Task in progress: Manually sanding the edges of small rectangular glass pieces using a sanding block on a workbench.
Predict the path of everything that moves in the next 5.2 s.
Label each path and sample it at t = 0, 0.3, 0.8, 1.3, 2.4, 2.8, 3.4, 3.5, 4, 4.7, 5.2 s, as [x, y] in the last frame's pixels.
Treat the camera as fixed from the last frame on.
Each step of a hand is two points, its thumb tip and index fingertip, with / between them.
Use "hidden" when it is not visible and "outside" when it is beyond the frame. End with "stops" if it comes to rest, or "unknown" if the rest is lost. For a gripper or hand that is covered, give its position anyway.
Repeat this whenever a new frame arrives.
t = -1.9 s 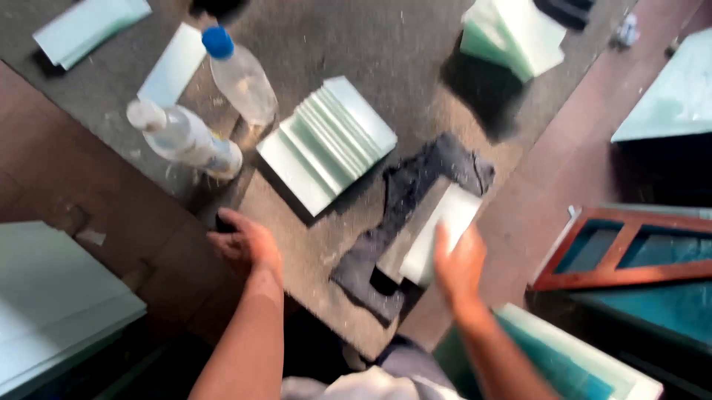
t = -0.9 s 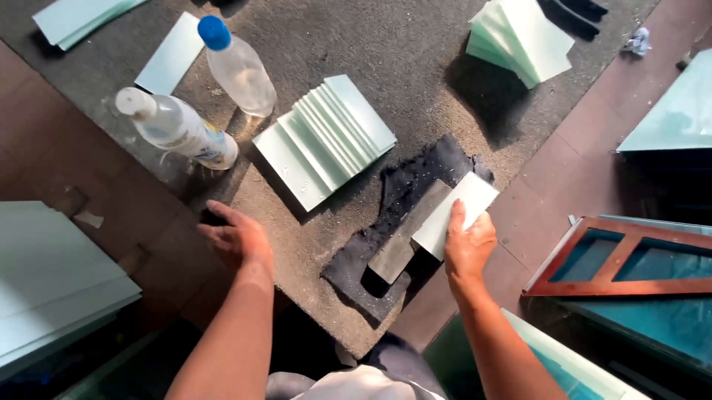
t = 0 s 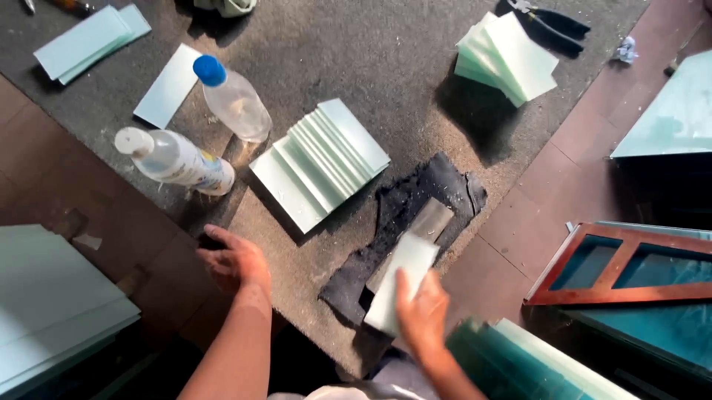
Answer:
small rectangular frosted glass piece: [400, 283] [435, 237] [409, 284] [416, 265] [432, 263] [442, 244] [492, 243] [502, 276] [541, 375] [544, 283] [561, 304]
white-capped plastic bottle with label: [178, 162] [178, 162] [178, 162] [178, 162] [178, 162] [178, 162] [178, 162] [178, 162] [234, 195] [372, 301] [415, 271]
left hand: [205, 232]/[202, 251] [207, 229]/[199, 254] [207, 230]/[199, 255] [207, 230]/[207, 247] [210, 230]/[207, 247] [205, 231]/[206, 247] [225, 200]/[152, 216] [221, 175]/[138, 180] [271, 223]/[227, 181] [378, 324]/[351, 302] [413, 296]/[390, 273]
right hand: [406, 259]/[415, 267] [433, 229]/[439, 242] [414, 263]/[422, 263] [414, 253]/[427, 266] [437, 290]/[432, 249] [439, 277]/[436, 236] [468, 257]/[499, 223] [481, 283]/[513, 253] [534, 363]/[564, 353] [530, 294]/[550, 263] [543, 314]/[567, 286]

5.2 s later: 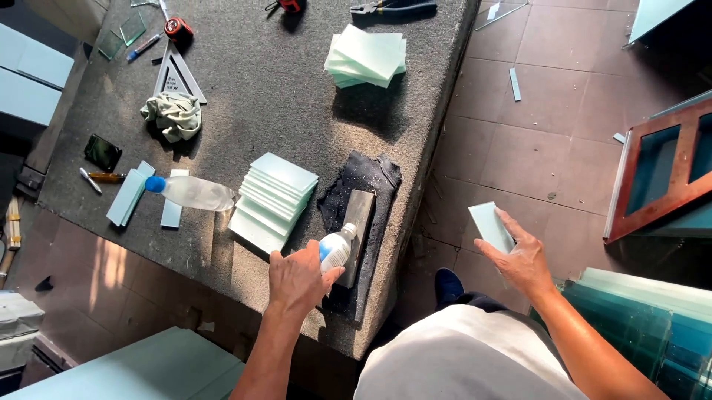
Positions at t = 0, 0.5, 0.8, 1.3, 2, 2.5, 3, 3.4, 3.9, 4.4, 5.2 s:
small rectangular frosted glass piece: [492, 230] [390, 256] [366, 212] [368, 267] [370, 219] [364, 218] [368, 228] [368, 255] [368, 251] [365, 258] [367, 233]
white-capped plastic bottle with label: [333, 252] [263, 258] [177, 281] [178, 261] stops
left hand: [339, 271]/[315, 260] [285, 258]/[253, 257] [199, 271]/[154, 289] [196, 256]/[166, 272] [261, 303]/[255, 320] [263, 298]/[262, 319] stops
right hand: [473, 246]/[496, 211] [400, 279]/[383, 247] [380, 246]/[376, 213] [380, 280]/[364, 253] [380, 249]/[365, 220] [363, 228]/[371, 223] [382, 282]/[357, 254] [382, 269]/[358, 243] [357, 240]/[355, 246] [364, 276]/[366, 233] [383, 269]/[370, 244]

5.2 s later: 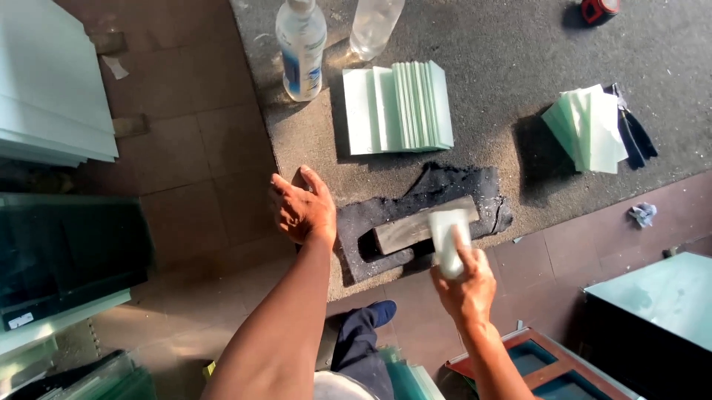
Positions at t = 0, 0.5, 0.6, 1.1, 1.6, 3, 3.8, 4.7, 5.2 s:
small rectangular frosted glass piece: [451, 241] [425, 250] [427, 239] [426, 256] [407, 258] [446, 252] [419, 255] [420, 253] [442, 270]
right hand: [427, 277]/[441, 251] [427, 274]/[436, 231] [420, 280]/[423, 236] [418, 284]/[429, 238] [429, 281]/[423, 238] [429, 286]/[441, 238] [429, 283]/[433, 238] [425, 282]/[434, 236] [459, 275]/[435, 255]

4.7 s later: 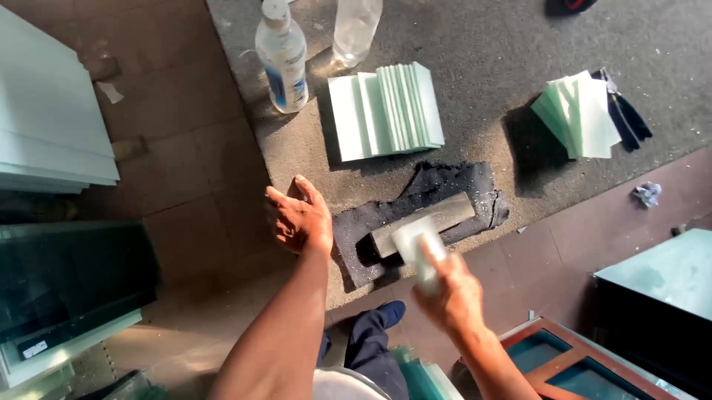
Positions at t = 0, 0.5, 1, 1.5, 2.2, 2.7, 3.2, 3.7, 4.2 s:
small rectangular frosted glass piece: [421, 251] [442, 267] [425, 255] [421, 250] [449, 248] [454, 229] [423, 242] [469, 214] [522, 194]
right hand: [428, 279]/[434, 234] [459, 271]/[434, 252] [420, 286]/[432, 238] [427, 281]/[439, 240] [446, 248]/[451, 255] [442, 227]/[445, 232] [417, 241]/[423, 247] [455, 221]/[457, 226] [509, 195]/[513, 202]

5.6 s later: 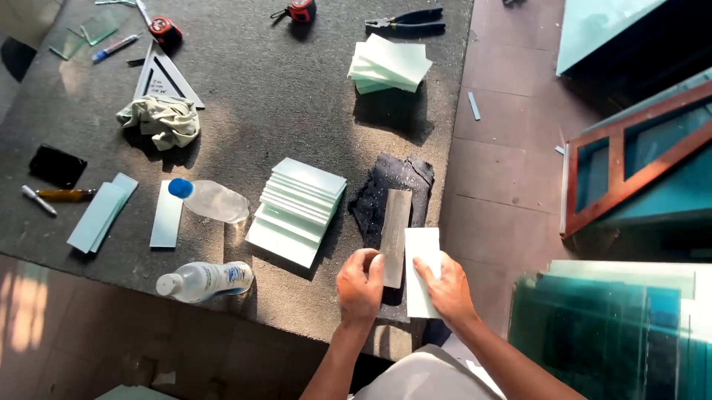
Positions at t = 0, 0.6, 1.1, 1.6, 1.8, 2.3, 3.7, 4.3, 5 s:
small rectangular frosted glass piece: [423, 272] [409, 221] [404, 236] [405, 212] [400, 218] [414, 229] [408, 251] [416, 266] [422, 265]
left hand: [379, 257]/[381, 258] [378, 294]/[366, 275] [327, 300]/[321, 292] [214, 305]/[217, 315] [218, 298]/[216, 313] [201, 275]/[185, 298] [190, 300]/[214, 304] [231, 322]/[241, 323] [298, 311]/[287, 330]
right hand: [416, 258]/[420, 266] [404, 217]/[419, 218] [404, 247]/[415, 242] [401, 227]/[414, 222] [398, 235]/[411, 221] [408, 240]/[424, 233] [407, 273]/[411, 233] [430, 285]/[405, 254] [445, 277]/[412, 254]

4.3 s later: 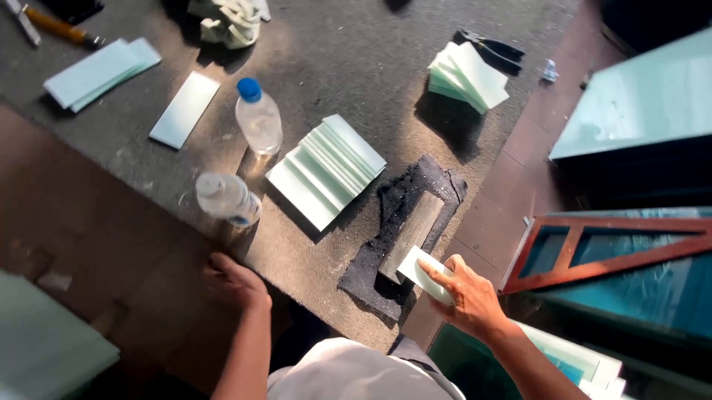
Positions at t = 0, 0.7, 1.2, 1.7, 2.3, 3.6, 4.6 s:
small rectangular frosted glass piece: [426, 274] [426, 275] [436, 235] [443, 230] [496, 209] [492, 293] [436, 281]
white-capped plastic bottle with label: [228, 199] [228, 199] [228, 199] [228, 199] [228, 199] [402, 277] [351, 236]
left hand: [215, 258]/[218, 263] [290, 274]/[267, 288] [289, 265]/[261, 286] [288, 261]/[264, 281] [276, 226]/[204, 244] [401, 294]/[373, 278] [361, 241]/[318, 223]
right hand: [433, 297]/[420, 260] [443, 294]/[422, 262] [444, 265]/[431, 230] [443, 263]/[431, 228] [485, 231]/[493, 197] [499, 295]/[503, 300] [441, 304]/[431, 268]

